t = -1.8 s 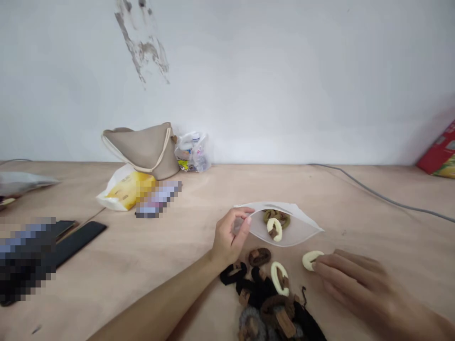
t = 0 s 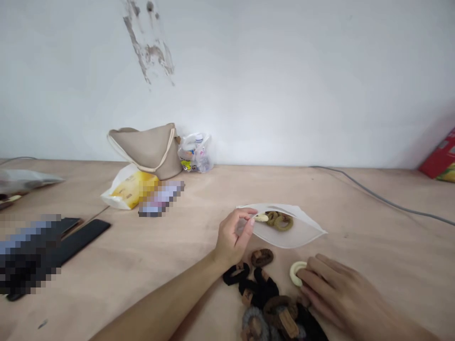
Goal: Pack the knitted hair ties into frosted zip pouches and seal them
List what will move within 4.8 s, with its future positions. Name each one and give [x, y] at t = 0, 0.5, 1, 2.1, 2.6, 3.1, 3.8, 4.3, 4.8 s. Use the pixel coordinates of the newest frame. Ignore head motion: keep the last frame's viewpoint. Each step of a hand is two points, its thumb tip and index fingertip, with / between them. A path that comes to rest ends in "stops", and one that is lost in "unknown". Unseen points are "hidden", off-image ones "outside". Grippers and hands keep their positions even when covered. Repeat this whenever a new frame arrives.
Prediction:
cream knitted hair tie: [299, 273] [289, 244] [264, 227] stops
black knitted hair tie: [266, 282] [266, 282] [266, 282] [266, 282] [266, 282] [266, 282] [271, 275] [277, 224] hidden
black knitted hair tie: [310, 323] [310, 323] [310, 323] [310, 323] [310, 323] [328, 295] [280, 241] hidden hidden
dark brown knitted hair tie: [281, 314] [281, 314] hidden [302, 279] [276, 221] [274, 221] [274, 221] hidden hidden
right hand: [308, 285]/[297, 282] [308, 263]/[294, 250] unknown

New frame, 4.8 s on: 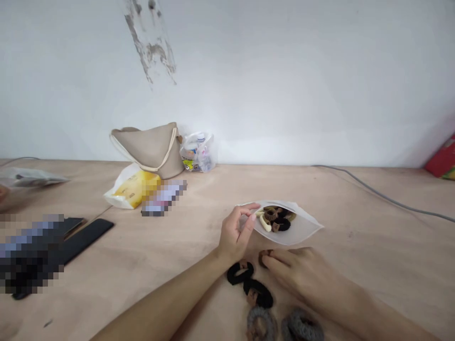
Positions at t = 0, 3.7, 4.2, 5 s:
gray knitted hair tie: hidden hidden [285, 283] [270, 237]
gray knitted hair tie: hidden hidden [295, 328] [288, 286]

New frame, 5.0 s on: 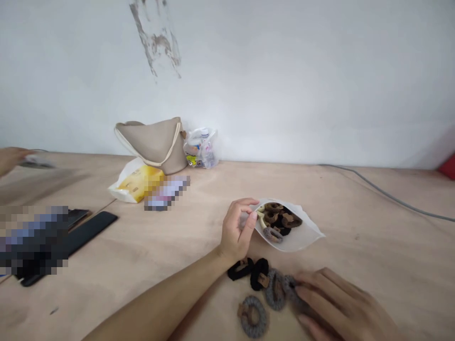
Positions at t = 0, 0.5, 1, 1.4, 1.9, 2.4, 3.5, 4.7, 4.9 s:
frosted zip pouch: [286, 225] [287, 228] [286, 228] [286, 228] [281, 221] [282, 227] [277, 213] [341, 230] [286, 236]
black knitted hair tie: [259, 274] [259, 274] [259, 274] [260, 273] [277, 230] hidden hidden hidden hidden
gray knitted hair tie: [252, 315] [252, 315] [252, 315] [252, 315] [252, 315] [268, 301] [279, 211] hidden hidden
gray knitted hair tie: [275, 289] [275, 289] [287, 284] hidden hidden hidden hidden hidden hidden
gray knitted hair tie: [292, 288] [288, 228] [288, 228] [288, 228] [288, 228] [288, 228] hidden hidden hidden
left hand: [253, 216]/[254, 219] [252, 216]/[254, 219] [253, 217]/[254, 220] [252, 216]/[254, 219] [252, 211]/[252, 216] [250, 207]/[251, 213] [245, 189]/[244, 198] [257, 223]/[262, 230] [241, 215]/[242, 221]
right hand: [311, 307]/[298, 295] [308, 274]/[294, 269] [298, 297]/[290, 302] [281, 284]/[265, 280] [298, 262]/[280, 247] [271, 307]/[261, 309] [322, 228]/[310, 224] [274, 224]/[255, 220] [307, 220]/[287, 222]

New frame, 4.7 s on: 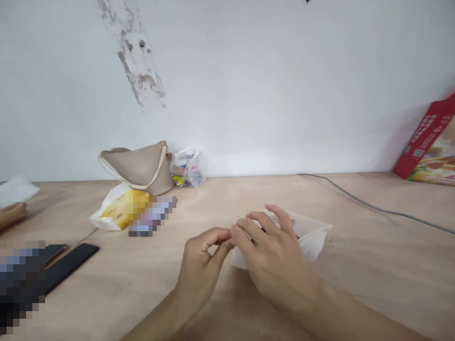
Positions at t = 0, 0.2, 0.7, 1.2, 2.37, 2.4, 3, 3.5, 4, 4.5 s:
frosted zip pouch: [299, 237] [258, 248] [261, 288] [261, 276] [264, 284] [264, 283] [260, 279] [269, 268] [272, 261] [272, 255]
left hand: [235, 238]/[240, 245] [221, 232]/[223, 238] [249, 288]/[245, 238] [268, 289]/[262, 245] [218, 296]/[212, 247] [218, 295]/[212, 249] [305, 309]/[306, 320] [217, 283]/[218, 263] [240, 268]/[230, 273] [232, 268]/[236, 267]
right hand: [248, 238]/[232, 236] [276, 231]/[262, 235] [278, 295]/[274, 254] [270, 310]/[254, 253] [321, 298]/[313, 262] [326, 294]/[316, 264] [318, 288]/[316, 274] [318, 270]/[313, 265] [303, 252]/[312, 269] [314, 276]/[309, 279]

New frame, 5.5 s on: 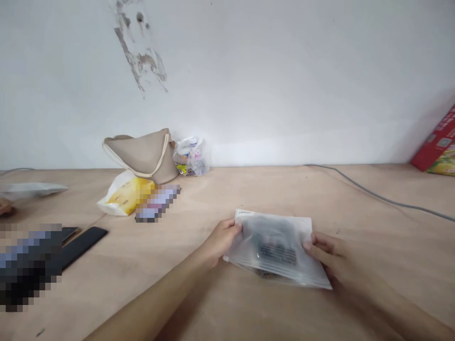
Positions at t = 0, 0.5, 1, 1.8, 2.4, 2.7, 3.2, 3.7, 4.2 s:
frosted zip pouch: [274, 248] [284, 261] [273, 227] [263, 198] [273, 223] [271, 223] [269, 226] [269, 226] [274, 226]
left hand: [246, 223]/[247, 228] [231, 245]/[242, 235] [230, 206]/[239, 205] [240, 200]/[240, 204] [246, 226]/[249, 226] [243, 224]/[227, 209] [259, 224]/[251, 208] [256, 232]/[253, 217] [254, 246]/[254, 246]
right hand: [302, 240]/[303, 256] [313, 282]/[304, 283] [306, 234]/[304, 244] [285, 198]/[280, 195] [300, 235]/[291, 223] unknown

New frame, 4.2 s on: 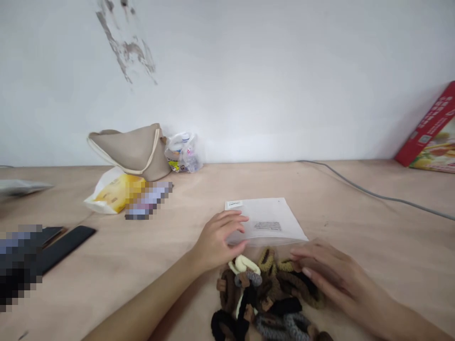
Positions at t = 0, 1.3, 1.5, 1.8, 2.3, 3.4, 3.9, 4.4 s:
frosted zip pouch: [266, 221] [276, 220] [275, 217] [277, 216] [273, 216] stops
olive knitted hair tie: [287, 265] [255, 212] [255, 212] [255, 212] [255, 212] hidden hidden hidden
olive knitted hair tie: [316, 296] [314, 292] [318, 283] [316, 250] [267, 210] hidden hidden hidden
olive knitted hair tie: [266, 260] [266, 260] [266, 260] [266, 260] [262, 264] [260, 211] hidden hidden
olive knitted hair tie: hidden hidden hidden hidden hidden [275, 251] [256, 218] [256, 218]
left hand: [246, 241]/[246, 241] [241, 225]/[262, 203] [241, 223]/[262, 201] [243, 225]/[265, 203] [239, 222]/[258, 199] [239, 223]/[259, 199] [239, 223]/[261, 200] [237, 221]/[256, 198]
right hand: [311, 274]/[293, 262] [327, 294]/[310, 284] [331, 306]/[318, 294] [332, 270]/[314, 251] [283, 264]/[260, 262] [300, 265]/[279, 264] [253, 323]/[252, 334] [225, 328]/[221, 340]

